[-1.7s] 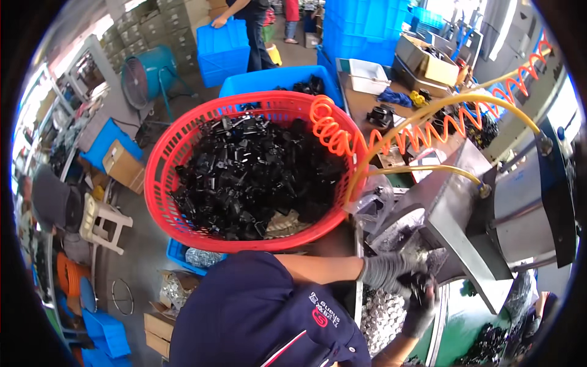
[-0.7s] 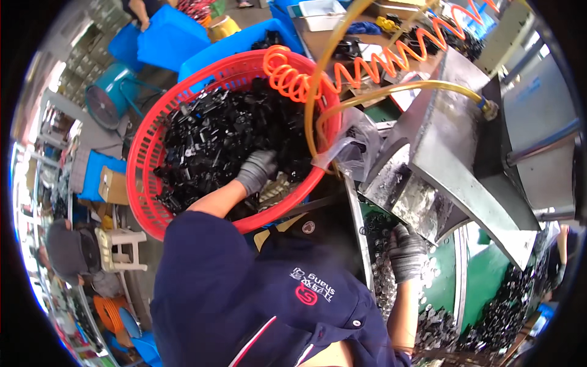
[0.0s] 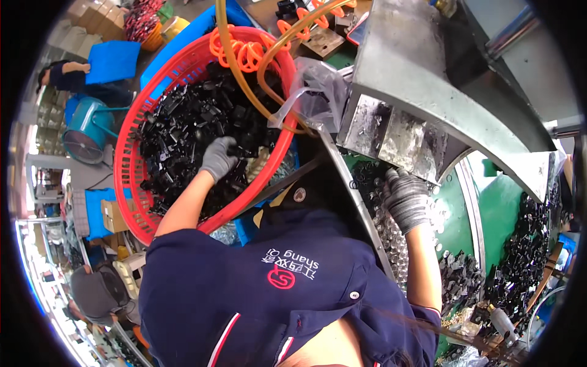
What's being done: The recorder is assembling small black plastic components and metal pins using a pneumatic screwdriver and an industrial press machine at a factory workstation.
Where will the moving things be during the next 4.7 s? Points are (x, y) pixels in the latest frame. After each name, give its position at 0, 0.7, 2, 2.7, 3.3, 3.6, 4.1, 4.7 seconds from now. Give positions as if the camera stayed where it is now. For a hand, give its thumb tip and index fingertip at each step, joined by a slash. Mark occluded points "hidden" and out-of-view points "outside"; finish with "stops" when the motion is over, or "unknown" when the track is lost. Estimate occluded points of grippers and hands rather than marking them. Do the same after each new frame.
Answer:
black housing with round port: (242, 150) (365, 186) (411, 188) (396, 187) (406, 185) (405, 170) hidden hidden
small clear round cap: hidden hidden hidden hidden (424, 189) (419, 174) hidden hidden
left hand: (235, 157)/(235, 141) (355, 173)/(376, 171) (399, 203)/(409, 158) (399, 200)/(403, 164) (411, 206)/(414, 166) (412, 190)/(410, 150) (390, 132)/(391, 111) (390, 128)/(391, 107)
right hand: (389, 185)/(393, 181) (391, 185)/(389, 183) (417, 203)/(416, 193) (430, 193)/(437, 191) (426, 190)/(428, 178) (426, 177)/(427, 162) (426, 144)/(426, 141) (429, 140)/(428, 136)

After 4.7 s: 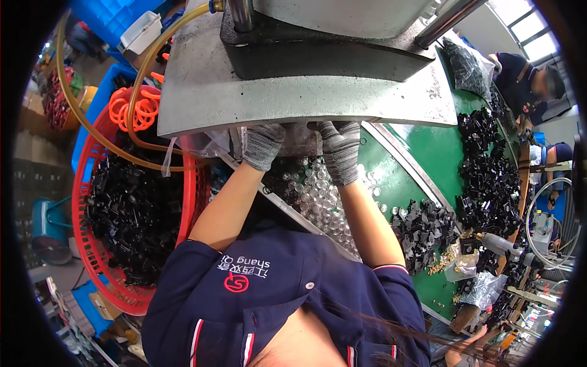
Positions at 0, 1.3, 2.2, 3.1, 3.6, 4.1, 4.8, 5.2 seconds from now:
black housing with round port: hidden hidden (178, 201) (289, 180) (305, 191) (313, 200) (313, 182) (306, 170)
left hand: (283, 121)/(277, 101) (175, 185)/(175, 176) (162, 211)/(165, 181) (299, 206)/(290, 152) (301, 208)/(315, 167) (301, 214)/(315, 175) (307, 205)/(308, 163) (305, 194)/(301, 149)
right hand: (320, 116)/(319, 111) (321, 172)/(322, 161) (297, 176)/(295, 166) (310, 179)/(312, 175) (320, 191)/(330, 176) (317, 191)/(319, 180) (369, 177)/(372, 168) (320, 164)/(324, 154)

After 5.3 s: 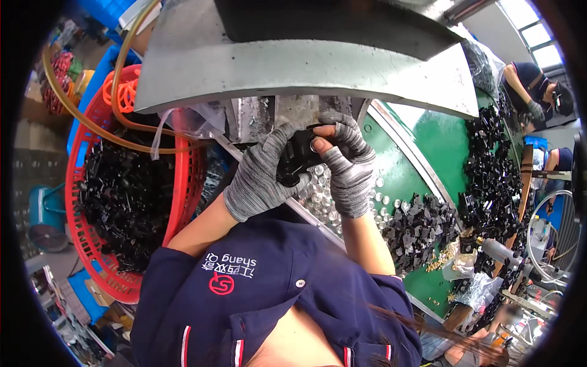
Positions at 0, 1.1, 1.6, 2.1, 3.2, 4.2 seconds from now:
black housing with round port: (300, 153) hidden hidden (409, 146) (433, 108) (433, 108)
left hand: (298, 174)/(294, 128) (279, 102)/(272, 82) (281, 104)/(277, 84) (272, 195)/(281, 167) (134, 163)/(130, 156) (304, 164)/(315, 150)
right hand: (313, 144)/(315, 131) (328, 106)/(322, 103) (324, 104)/(323, 93) (417, 148)/(407, 133) (281, 162)/(280, 151) (315, 172)/(313, 156)

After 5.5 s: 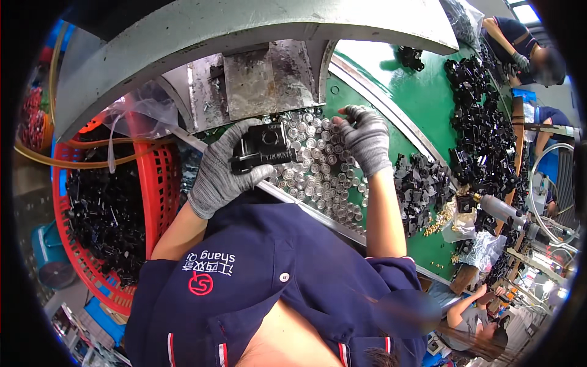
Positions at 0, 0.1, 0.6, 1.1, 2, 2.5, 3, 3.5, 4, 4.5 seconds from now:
black housing with round port: (262, 146) (266, 146) (283, 142) (269, 116) hidden hidden hidden hidden hidden (259, 95)
small clear round cap: hidden hidden (288, 133) (270, 105) hidden hidden hidden hidden hidden (262, 86)
left hand: (269, 175)/(259, 126) (272, 172)/(261, 126) (278, 165)/(266, 115) (268, 139)/(249, 95) (244, 79)/(229, 55) (247, 79)/(226, 52) (248, 74)/(229, 52) (240, 72)/(227, 55) (245, 73)/(224, 54) (258, 116)/(238, 75)
right hand: (334, 118)/(339, 114) (335, 118)/(340, 113) (301, 134)/(307, 128) (272, 115)/(281, 94) (269, 76)/(274, 62) (269, 78)/(270, 64) (261, 75)/(268, 72) (258, 79)/(268, 80) (257, 78)/(265, 75) (284, 94)/(278, 67)

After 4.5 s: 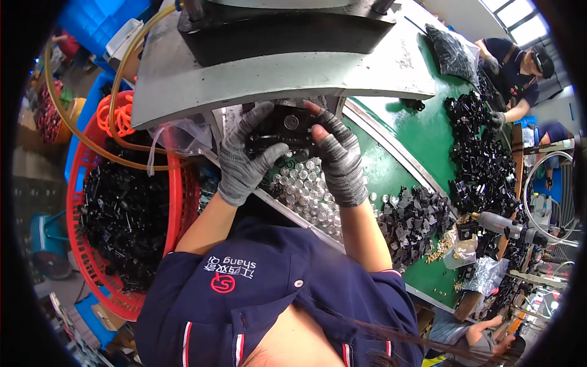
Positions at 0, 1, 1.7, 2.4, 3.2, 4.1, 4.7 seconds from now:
black housing with round port: (283, 130) (415, 105) stops
black housing with round port: hidden hidden hidden hidden (232, 178) (275, 181) (281, 182)
left hand: (286, 146)/(271, 111) (166, 200)/(163, 189) (177, 214)/(173, 210) (172, 213)/(167, 209) (212, 186)/(208, 146) (258, 165)/(286, 170) (268, 167)/(296, 167)
right hand: (309, 130)/(303, 108) (314, 159)/(306, 155) (277, 168)/(277, 161) (256, 174)/(255, 170) (283, 182)/(285, 172) (291, 184)/(294, 181) (299, 174)/(311, 151)

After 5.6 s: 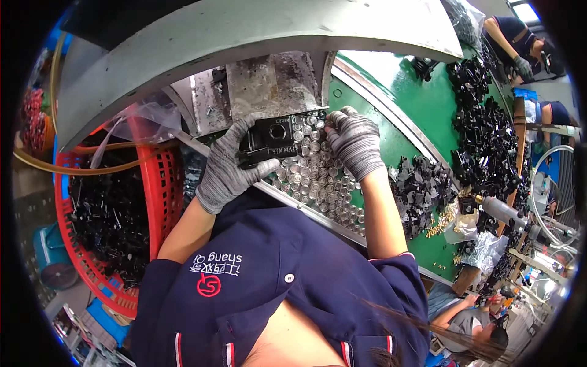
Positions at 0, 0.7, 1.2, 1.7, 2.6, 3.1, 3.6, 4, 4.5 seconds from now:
black housing with round port: (270, 141) (260, 134) (242, 101) hidden hidden (403, 82) hidden hidden hidden
left hand: (273, 165)/(257, 122) (278, 157)/(259, 108) (260, 122)/(239, 82) (247, 85)/(229, 59) (251, 87)/(233, 56) (221, 217)/(225, 178) (167, 184)/(163, 167) (177, 171)/(176, 170) (147, 148)/(141, 145)
right hand: (327, 127)/(332, 121) (283, 127)/(278, 116) (273, 112)/(272, 87) (266, 89)/(274, 68) (269, 83)/(274, 82) (411, 77)/(402, 69) (262, 147)/(261, 136) (260, 143)/(258, 136) (282, 139)/(283, 138)

